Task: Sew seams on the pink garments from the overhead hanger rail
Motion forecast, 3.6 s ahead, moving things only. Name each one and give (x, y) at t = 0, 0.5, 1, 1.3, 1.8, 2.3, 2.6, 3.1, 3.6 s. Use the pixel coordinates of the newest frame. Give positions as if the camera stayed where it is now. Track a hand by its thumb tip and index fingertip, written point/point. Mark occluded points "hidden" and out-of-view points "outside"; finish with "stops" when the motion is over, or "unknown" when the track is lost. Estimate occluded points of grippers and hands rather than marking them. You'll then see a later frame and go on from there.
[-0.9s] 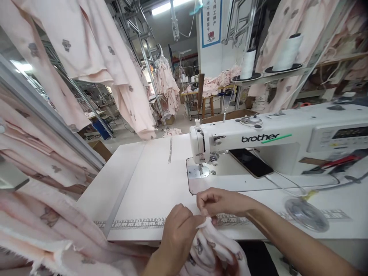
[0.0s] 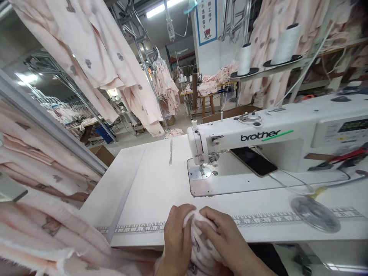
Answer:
pink bear-print fleece garment: (200, 247) (213, 226) (208, 215) (210, 211) (210, 211) (212, 214) (213, 216) (215, 216) (212, 211)
left hand: (187, 217)/(193, 211) (203, 188)/(209, 182) (198, 177)/(201, 179) (198, 172)/(201, 174) (197, 171)/(200, 174) (197, 170)/(200, 172) (196, 169)/(199, 170) (197, 167)/(199, 165) (197, 168)/(200, 167)
right hand: (200, 222)/(201, 228) (214, 187)/(206, 192) (208, 176)/(210, 180) (209, 171)/(215, 177) (211, 171)/(214, 176) (210, 170)/(214, 178) (211, 169)/(214, 176) (211, 170)/(212, 174) (215, 164)/(212, 168)

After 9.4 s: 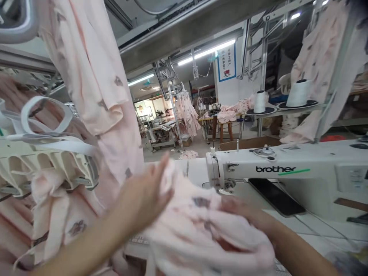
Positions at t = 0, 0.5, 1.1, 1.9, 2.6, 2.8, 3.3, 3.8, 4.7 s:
pink bear-print fleece garment: (198, 230) outside outside outside (222, 260) (221, 260) (224, 261) (226, 264) (222, 254)
left hand: (170, 191)/(167, 160) (220, 243)/(223, 254) (213, 249)/(220, 240) (212, 230)/(217, 220) (215, 199)/(217, 201) (215, 197)/(217, 200) (214, 195)/(216, 197) (213, 195)/(214, 196) (213, 192)/(214, 191)
right hand: (213, 202)/(205, 207) (230, 243)/(232, 262) (221, 238)/(224, 243) (223, 230)/(217, 236) (226, 201)/(229, 205) (225, 198)/(228, 202) (227, 197)/(230, 202) (227, 197)/(228, 201) (227, 194)/(227, 199)

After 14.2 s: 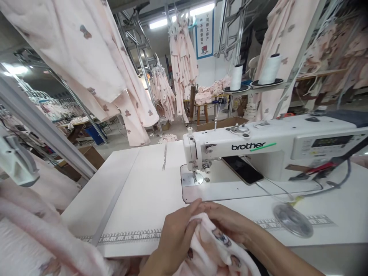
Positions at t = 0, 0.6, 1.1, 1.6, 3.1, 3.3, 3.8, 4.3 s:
pink bear-print fleece garment: (212, 251) (202, 248) (199, 225) (200, 220) (202, 224) (203, 224) (201, 217) (202, 216)
left hand: (194, 218)/(198, 200) (194, 209)/(197, 197) (192, 183)/(195, 186) (192, 177)/(193, 179) (191, 173)/(193, 173) stops
right hand: (196, 215)/(196, 216) (201, 208)/(196, 215) (202, 182)/(203, 186) (203, 177)/(206, 181) (203, 175)/(205, 179) (205, 174)/(205, 179) (205, 174)/(205, 178) (208, 170)/(205, 175)

